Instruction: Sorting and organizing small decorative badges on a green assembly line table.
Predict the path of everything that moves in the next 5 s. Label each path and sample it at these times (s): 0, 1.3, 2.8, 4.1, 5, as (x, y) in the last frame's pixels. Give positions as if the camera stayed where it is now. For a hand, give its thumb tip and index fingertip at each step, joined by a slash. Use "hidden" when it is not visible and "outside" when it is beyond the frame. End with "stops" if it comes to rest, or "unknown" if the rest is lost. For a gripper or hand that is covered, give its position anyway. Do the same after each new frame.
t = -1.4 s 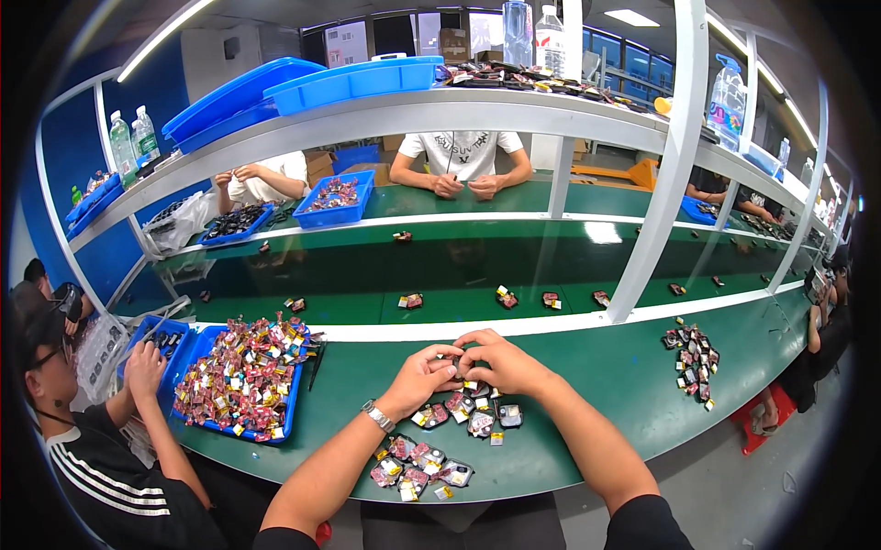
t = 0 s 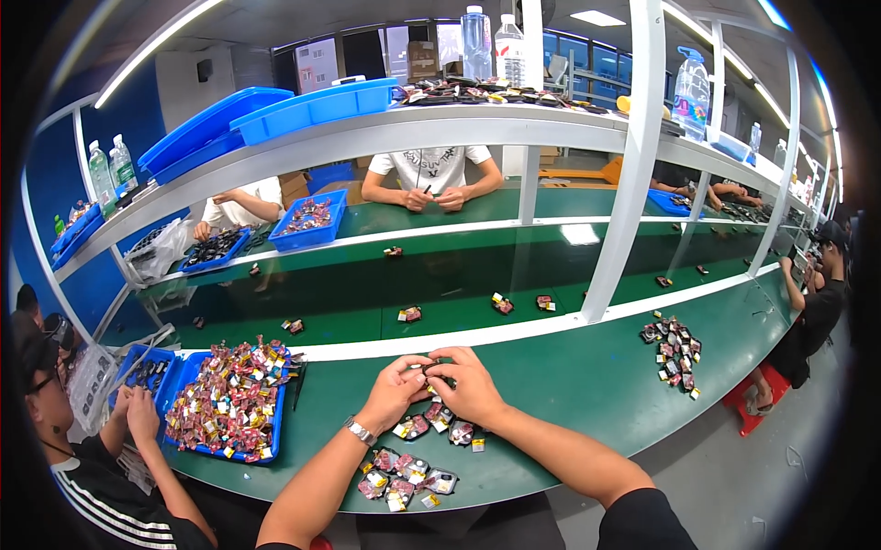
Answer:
small black badge with pink insert and yellow tag: (428, 373) (430, 371) (427, 378) (421, 374) (447, 317)
right hand: (434, 380)/(431, 373) (434, 378)/(430, 373) (433, 382)/(427, 374) (435, 371)/(434, 366) (447, 308)/(451, 304)

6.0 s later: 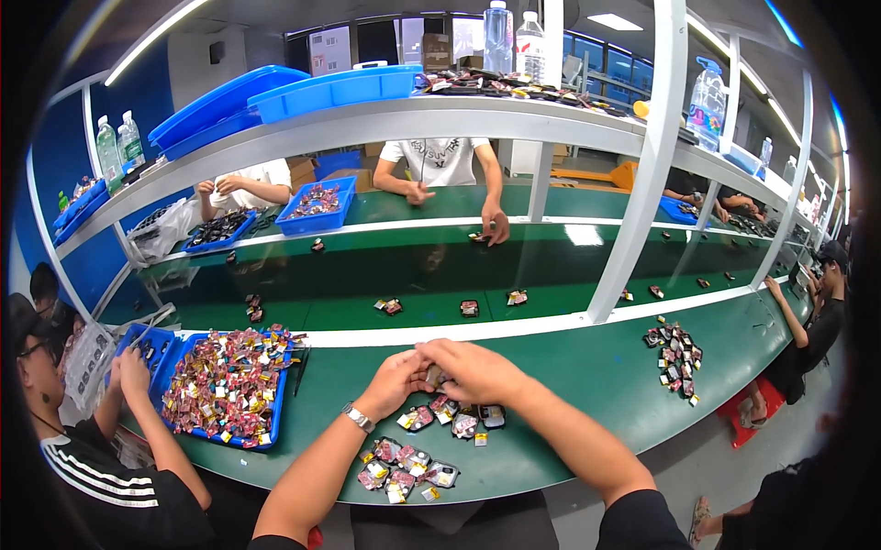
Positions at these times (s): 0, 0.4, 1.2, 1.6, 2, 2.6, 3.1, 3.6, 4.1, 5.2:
small black badge with pink insert and yellow tag: (432, 374) (431, 361) (436, 360) (438, 362) (436, 360) (441, 361) (444, 362) (446, 361) (442, 364) (439, 362)
left hand: (422, 357)/(436, 355) (426, 362)/(428, 340) (430, 369)/(434, 348) (431, 369)/(435, 348) (429, 369)/(435, 348) (432, 373)/(438, 350) (434, 374)/(438, 352) (429, 369)/(437, 352) stops
right hand: (451, 383)/(424, 345) (444, 362)/(441, 342) (442, 364)/(440, 352) (449, 366)/(442, 352) (447, 369)/(440, 359) (446, 375)/(443, 368) (444, 372)/(443, 367) (441, 373)/(440, 367) (438, 371)/(437, 364) (437, 367)/(437, 359)

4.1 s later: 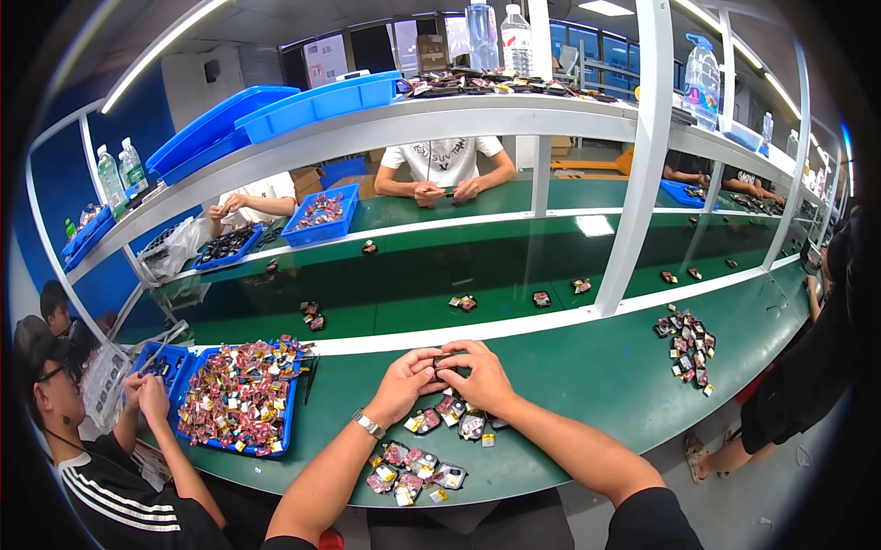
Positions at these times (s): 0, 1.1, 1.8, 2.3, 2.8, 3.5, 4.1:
small black badge with pink insert and yellow tag: (439, 367) (434, 365) (432, 335) (447, 301) stops
small black badge with pink insert and yellow tag: (581, 286) (581, 286) hidden hidden hidden (540, 348) (403, 343)
small black badge with pink insert and yellow tag: (465, 302) (465, 302) (465, 302) (465, 302) (465, 302) (465, 302) (520, 295)
left hand: (433, 369)/(441, 354) (432, 367)/(437, 353) (402, 332)/(399, 324) (390, 316)/(386, 301) (401, 352)/(406, 347) (451, 363)/(460, 356) (414, 344)/(417, 339)
right hand: (444, 373)/(442, 366) (442, 369)/(442, 360) (598, 291)/(599, 291) (606, 275)/(608, 280) (611, 279)/(614, 276) (538, 354)/(530, 339) (529, 301)/(536, 286)

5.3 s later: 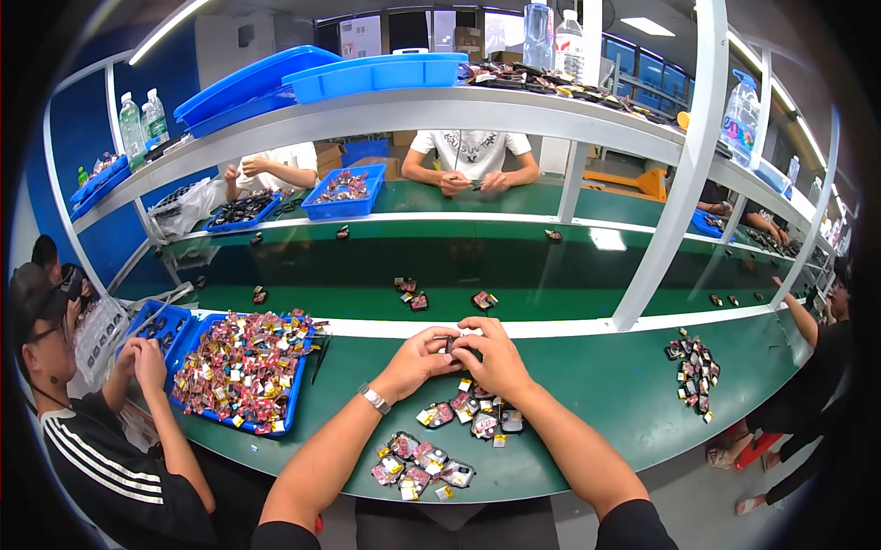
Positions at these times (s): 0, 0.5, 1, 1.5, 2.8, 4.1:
small black badge with pink insert and yellow tag: (452, 346) (456, 352) (455, 350) (450, 349) (434, 339) (413, 293)
left hand: (449, 353)/(458, 334) (450, 352)/(458, 341) (448, 351)/(456, 339) (446, 348)/(452, 336) (426, 325)/(426, 315) (440, 351)/(449, 333)
right hand: (460, 353)/(459, 348) (459, 364)/(460, 358) (457, 360)/(455, 353) (455, 361)/(449, 349) (469, 348)/(470, 329) (462, 369)/(454, 351)

